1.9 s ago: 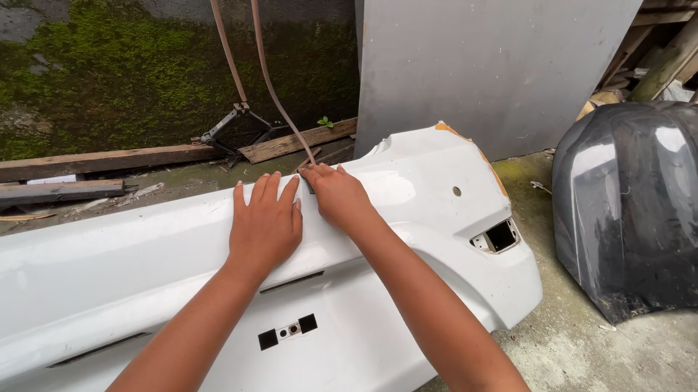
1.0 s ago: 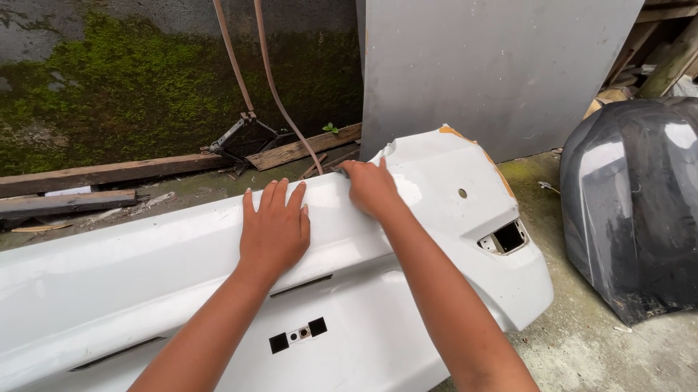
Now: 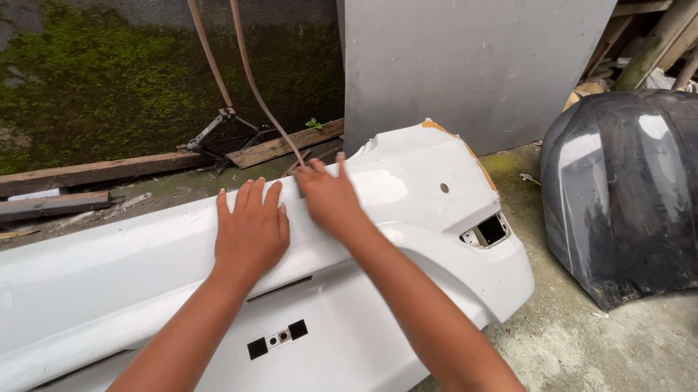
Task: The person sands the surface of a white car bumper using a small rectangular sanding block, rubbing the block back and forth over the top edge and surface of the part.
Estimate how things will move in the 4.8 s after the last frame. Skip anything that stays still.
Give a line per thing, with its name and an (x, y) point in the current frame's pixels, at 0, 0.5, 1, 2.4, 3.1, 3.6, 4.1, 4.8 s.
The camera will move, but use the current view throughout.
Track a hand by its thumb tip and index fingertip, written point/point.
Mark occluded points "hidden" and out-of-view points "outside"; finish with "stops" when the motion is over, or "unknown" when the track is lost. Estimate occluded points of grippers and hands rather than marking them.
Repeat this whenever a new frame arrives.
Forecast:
dark grey folded sandpaper: (302, 183) (376, 163) (320, 179) (343, 167) (336, 179) (331, 187) (341, 179) (329, 166)
left hand: (281, 208)/(278, 188) (280, 208)/(279, 188) (283, 208)/(282, 187) (297, 215)/(297, 192) (291, 213)/(295, 193) (285, 211)/(295, 193) (286, 210)/(296, 192) (285, 207)/(284, 185)
right hand: (314, 188)/(296, 175) (390, 181)/(374, 158) (338, 191)/(316, 171) (357, 189)/(345, 165) (334, 246)/(300, 221) (356, 210)/(332, 183) (356, 202)/(335, 172) (345, 181)/(330, 162)

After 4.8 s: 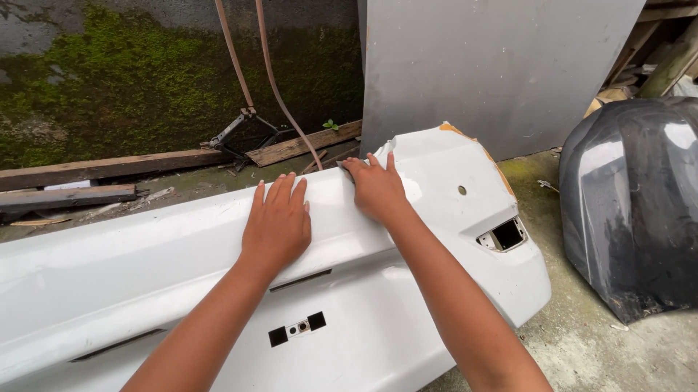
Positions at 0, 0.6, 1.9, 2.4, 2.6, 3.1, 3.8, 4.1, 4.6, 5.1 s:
dark grey folded sandpaper: (347, 168) (334, 170) (279, 189) (272, 204) (274, 202) (281, 195) (244, 217) (262, 211) (252, 203) (280, 205)
left hand: (303, 207)/(303, 185) (297, 206)/(301, 181) (182, 215)/(185, 192) (176, 226)/(188, 203) (182, 231)/(196, 205) (183, 231)/(197, 206) (186, 233)/(201, 204) (211, 221)/(208, 199) (234, 185)/(233, 192) (261, 198)/(261, 173)
right hand: (362, 183)/(347, 164) (325, 178)/(333, 166) (259, 203)/(273, 176) (256, 220)/(266, 188) (239, 230)/(261, 189) (271, 209)/(280, 183) (249, 229)/(222, 209) (254, 216)/(257, 185) (288, 196)/(291, 177) (303, 203)/(300, 204)

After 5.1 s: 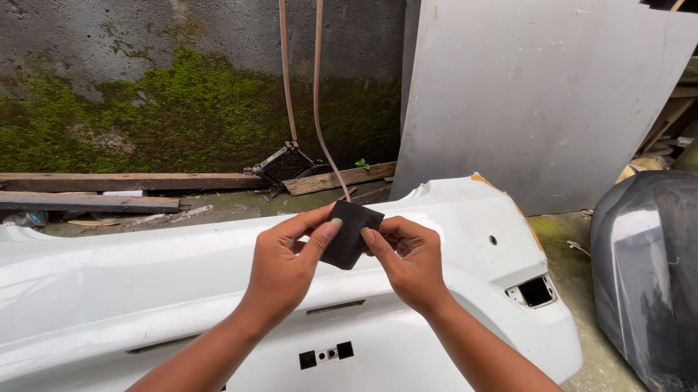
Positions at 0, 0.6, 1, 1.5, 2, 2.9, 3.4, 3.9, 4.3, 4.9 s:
dark grey folded sandpaper: (348, 233) (353, 244) (367, 249) (358, 248) (350, 237) (342, 237) (341, 230) (355, 233) (358, 232) (359, 241)
left hand: (336, 224)/(336, 204) (340, 238)/(349, 213) (351, 252)/(346, 212) (337, 242)/(335, 210) (347, 239)/(334, 203) (352, 267)/(352, 223) (347, 240)/(318, 207) (349, 241)/(328, 212) (346, 232)/(346, 227) (338, 238)/(340, 222)
right hand: (366, 234)/(362, 234) (372, 237)/(372, 248) (392, 235)/(394, 232) (386, 244)/(389, 229) (375, 234)/(377, 224) (356, 236)/(360, 241) (374, 230)/(378, 224) (367, 226)/(368, 232) (366, 227)/(362, 222) (377, 231)/(375, 223)

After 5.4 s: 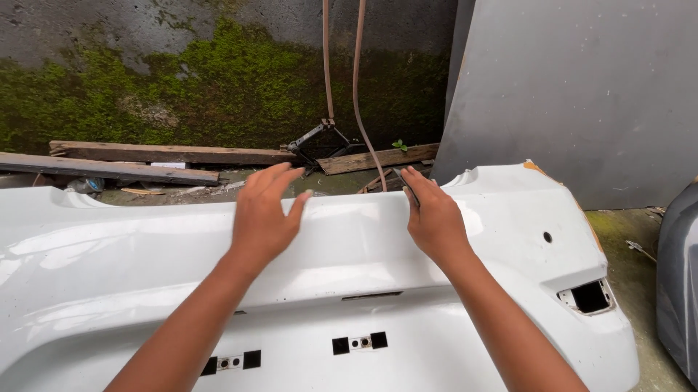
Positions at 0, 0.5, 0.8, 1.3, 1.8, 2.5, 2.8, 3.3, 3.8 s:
dark grey folded sandpaper: (408, 187) (280, 218) (341, 196) (311, 213) (324, 198) (318, 210) (308, 209) (317, 206) (330, 200)
left hand: (303, 194)/(301, 172) (252, 197)/(260, 186) (255, 196)/(265, 189) (263, 199)/(270, 193) (279, 205)/(282, 201) (280, 209)/(285, 206) (275, 212)/(286, 209) stops
right hand: (410, 192)/(404, 172) (279, 234)/(273, 209) (341, 209)/(338, 190) (306, 236)/(303, 212) (322, 212)/(322, 192) (319, 231)/(312, 207) (310, 229)/(300, 207) (315, 226)/(308, 204) (329, 216)/(325, 196)

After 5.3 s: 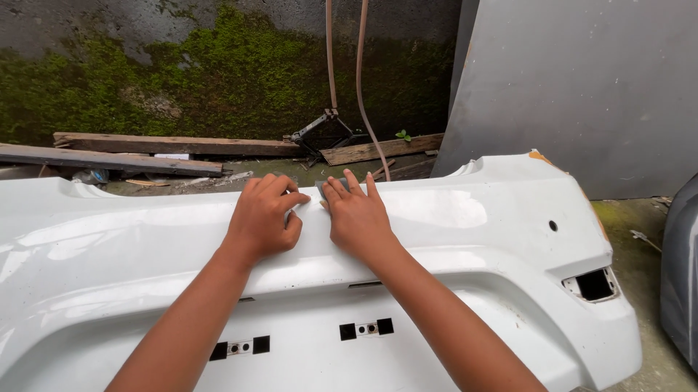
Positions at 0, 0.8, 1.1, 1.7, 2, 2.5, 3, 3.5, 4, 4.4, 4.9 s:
dark grey folded sandpaper: (329, 192) (323, 206) (329, 220) (346, 189) (333, 195) (321, 193) (326, 210) (350, 192) (347, 189) (330, 196) (316, 200)
left hand: (288, 215)/(302, 203) (279, 203)/(295, 201) (295, 212)/(310, 205) (293, 213)/(308, 204) (279, 203)/(295, 203) (279, 200)/(294, 202) (298, 207)/(302, 206) (299, 214)/(304, 206) (294, 214)/(303, 204) (293, 215)/(305, 203) (282, 206)/(297, 199)
right hand: (330, 207)/(326, 185) (318, 229)/(315, 206) (328, 247)/(323, 221) (340, 202)/(340, 182) (325, 214)/(327, 192) (312, 211)/(317, 189) (317, 230)/(321, 206) (343, 209)/(345, 188) (338, 200)/(342, 181) (322, 212)/(321, 192) (311, 218)/(310, 197)

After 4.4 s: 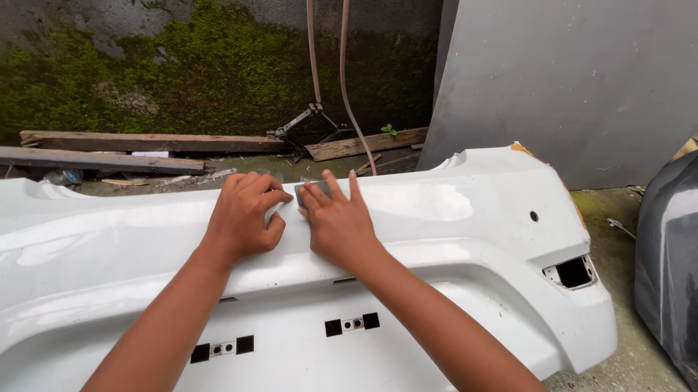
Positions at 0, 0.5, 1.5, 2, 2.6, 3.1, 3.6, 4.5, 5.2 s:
dark grey folded sandpaper: (311, 195) (297, 199) (317, 195) (328, 197) (340, 244) (352, 231) (365, 227) (335, 251) (358, 217)
left hand: (274, 216)/(285, 203) (262, 206)/(277, 198) (292, 222)/(296, 198) (294, 213)/(298, 191) (316, 222)/(315, 188) (317, 213)/(307, 178) (302, 212)/(303, 188) (292, 208)/(289, 180) (293, 208)/(289, 179)
right hand: (303, 212)/(302, 191) (292, 219)/(291, 197) (311, 210)/(313, 189) (329, 213)/(326, 193) (315, 303)/(326, 242) (326, 283)/(340, 220) (329, 279)/(354, 219) (301, 318)/(317, 250) (318, 262)/(345, 212)

